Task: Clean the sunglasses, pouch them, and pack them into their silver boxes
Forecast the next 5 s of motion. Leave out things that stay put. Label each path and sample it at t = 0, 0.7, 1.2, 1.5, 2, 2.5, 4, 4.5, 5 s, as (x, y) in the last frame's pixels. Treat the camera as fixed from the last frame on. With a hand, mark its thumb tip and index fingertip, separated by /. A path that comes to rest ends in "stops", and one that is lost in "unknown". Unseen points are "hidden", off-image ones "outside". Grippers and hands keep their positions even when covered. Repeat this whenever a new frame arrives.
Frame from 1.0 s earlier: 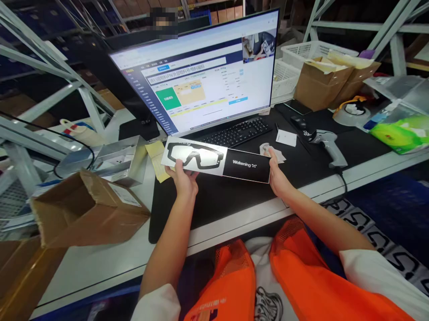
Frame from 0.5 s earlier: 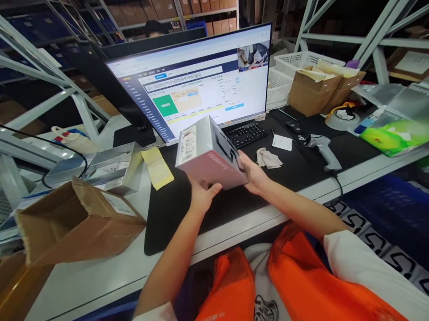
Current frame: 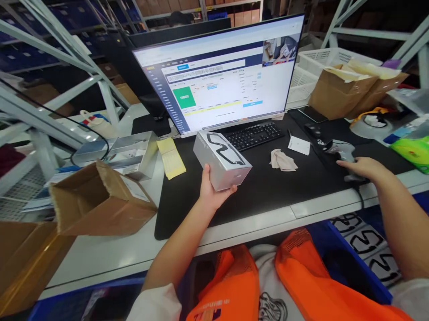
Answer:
silver sunglasses box: (222, 160) (236, 158) (238, 158) (250, 167) (252, 174) (243, 166) (248, 170) stops
gray barcode scanner: (345, 156) (353, 158) (359, 159) stops
yellow sticker sheet: (171, 158) (171, 158) (171, 158) (171, 158) (171, 158) (171, 158) (170, 156) (184, 125) (218, 123)
black computer mouse: (313, 130) (313, 130) (313, 130) (313, 130) (311, 129) (313, 129) (315, 128) (317, 109) (328, 119)
left hand: (209, 161)/(225, 163) (225, 175)/(208, 156) (239, 183)/(215, 158) (250, 194)/(230, 164) (249, 200)/(235, 167) (245, 196)/(237, 169) (172, 144)/(166, 145) (189, 139)/(181, 130) (219, 149)/(216, 129)

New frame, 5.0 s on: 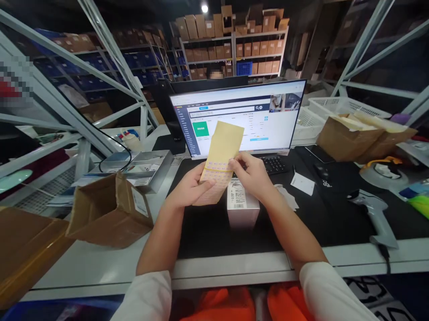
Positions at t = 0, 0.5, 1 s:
yellow sticker sheet: (221, 160) (221, 175) (226, 174)
left hand: (217, 182)/(220, 163) (216, 195)/(224, 176) (220, 195)/(228, 176)
right hand: (231, 162)/(236, 168) (232, 173)/(237, 180) (235, 173)/(236, 181)

